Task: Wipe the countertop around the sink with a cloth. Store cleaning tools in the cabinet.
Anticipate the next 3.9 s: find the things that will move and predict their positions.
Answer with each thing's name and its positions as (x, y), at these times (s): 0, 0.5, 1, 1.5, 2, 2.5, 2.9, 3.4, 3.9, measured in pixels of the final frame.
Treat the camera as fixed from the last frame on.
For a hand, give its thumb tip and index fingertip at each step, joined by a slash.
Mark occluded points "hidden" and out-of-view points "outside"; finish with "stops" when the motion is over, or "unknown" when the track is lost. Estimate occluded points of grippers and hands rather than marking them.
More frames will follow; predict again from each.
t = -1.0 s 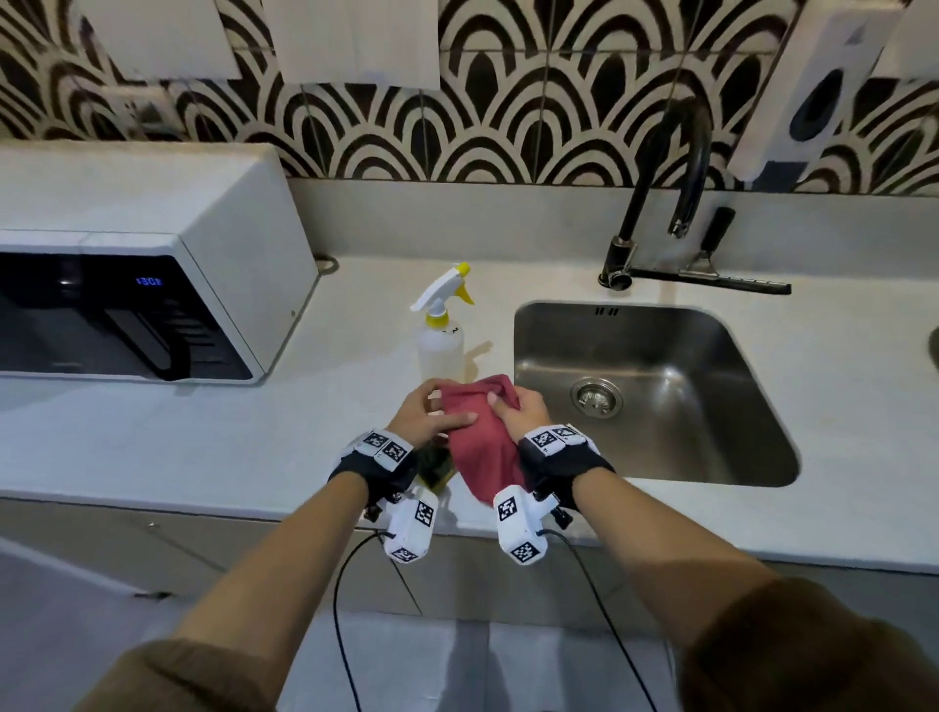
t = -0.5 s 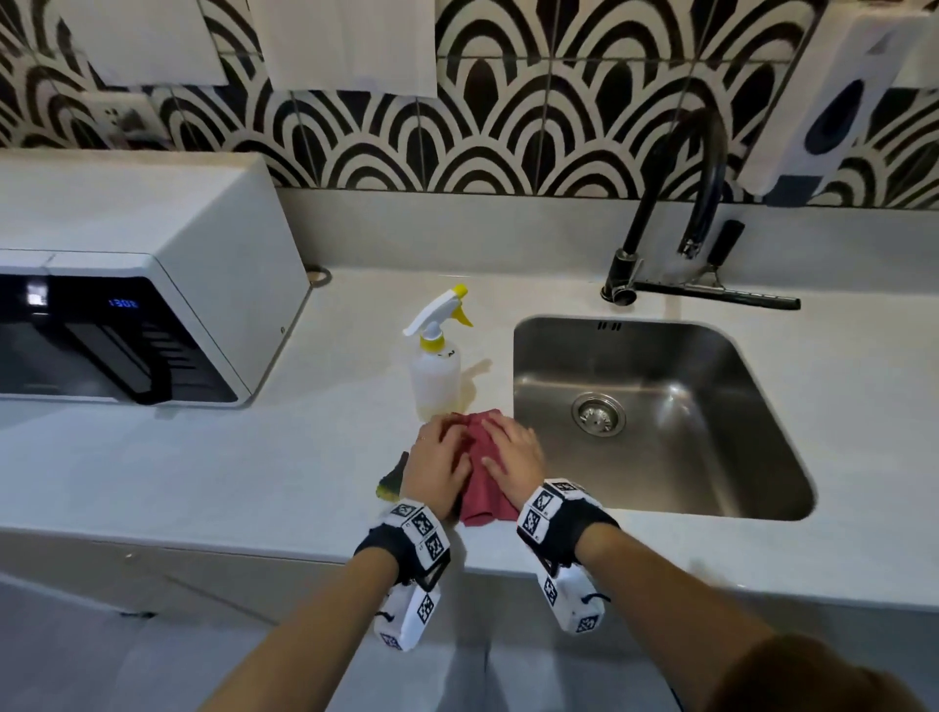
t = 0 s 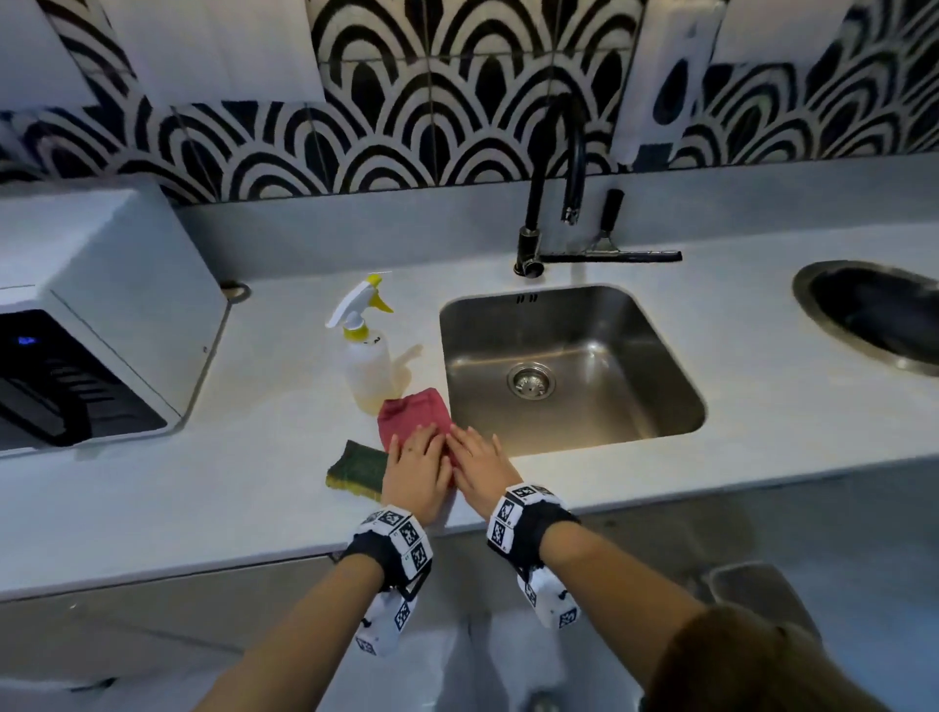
wooden cabinet door: (697, 543) (697, 543) (697, 543) (737, 535) (772, 586) (807, 639) (864, 666) (890, 656) (884, 701)
left hand: (448, 456)/(447, 432) (585, 550)/(580, 514) (629, 583)/(625, 520) (607, 610)/(606, 539) (610, 572)/(614, 503) (609, 573)/(606, 494) (606, 579)/(596, 495) (610, 563)/(604, 489) (500, 489)/(486, 452)
right hand: (454, 463)/(448, 429) (603, 556)/(589, 501) (656, 585)/(639, 523) (631, 552)/(624, 509) (707, 657)/(692, 627) outside outside outside (680, 461)/(678, 449)

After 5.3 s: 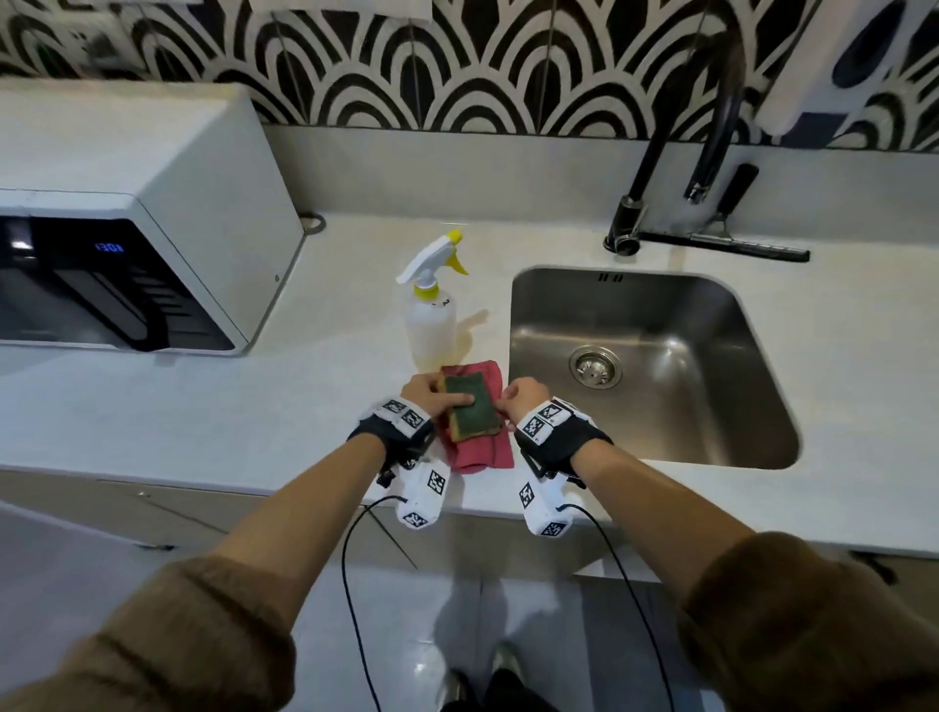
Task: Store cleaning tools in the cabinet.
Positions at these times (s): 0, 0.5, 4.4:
red cloth: (480, 437) (476, 437) (657, 559)
green and yellow sponge: (471, 405) (469, 405) (653, 550)
white and yellow spray bottle: (430, 313) (430, 313) (688, 524)
left hand: (474, 398)/(464, 389) (471, 396)/(435, 397) (656, 536)/(643, 537)
right hand: (499, 405)/(504, 409) (463, 365)/(487, 337) (695, 520)/(714, 502)

